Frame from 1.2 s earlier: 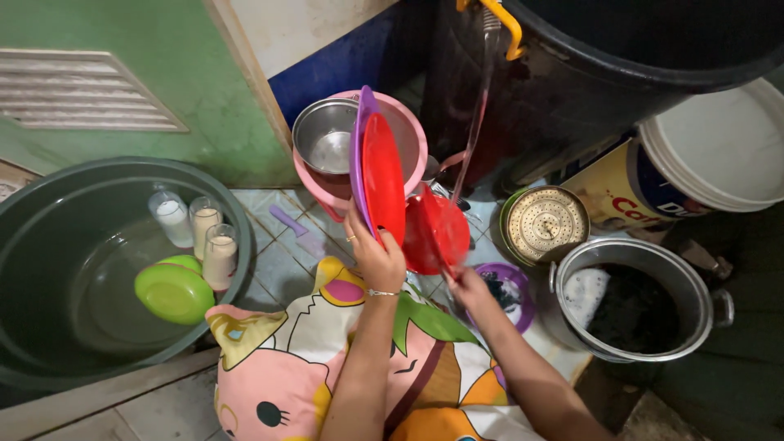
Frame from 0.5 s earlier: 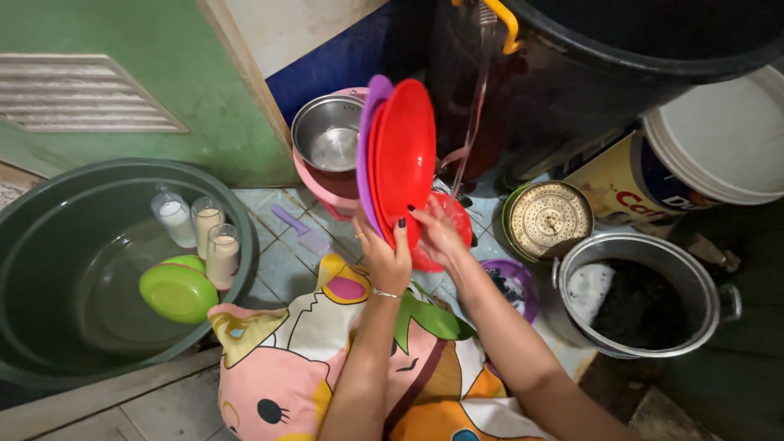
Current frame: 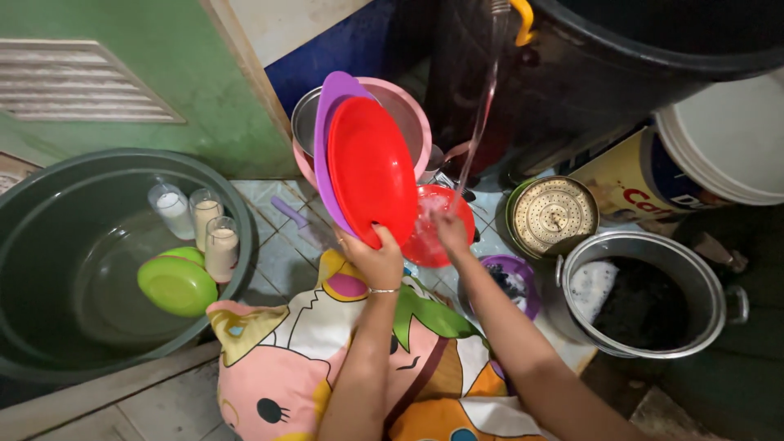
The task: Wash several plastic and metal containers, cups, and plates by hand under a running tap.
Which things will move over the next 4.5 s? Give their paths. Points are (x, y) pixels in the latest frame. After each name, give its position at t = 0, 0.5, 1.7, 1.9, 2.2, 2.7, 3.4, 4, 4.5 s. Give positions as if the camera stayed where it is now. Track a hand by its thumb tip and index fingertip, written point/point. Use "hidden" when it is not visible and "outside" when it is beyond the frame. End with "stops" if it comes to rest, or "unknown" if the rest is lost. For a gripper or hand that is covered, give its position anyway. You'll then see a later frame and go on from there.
stack of purple and red plastic plates: (345, 159) (355, 154) (357, 160) (357, 160) (357, 161) (354, 162) (355, 163) (364, 169) (371, 164)
red plastic plate: (436, 225) (437, 216) (436, 226) (432, 233) (435, 227) (448, 212) (454, 205) (447, 218) (401, 182)
right hand: (432, 211)/(424, 220) (449, 233)/(482, 232) (451, 248)/(454, 243) (446, 251)/(446, 242) (462, 233)/(467, 219) (461, 235)/(445, 224) (485, 230)/(481, 212) (459, 252)/(456, 248) (420, 213)/(423, 194)

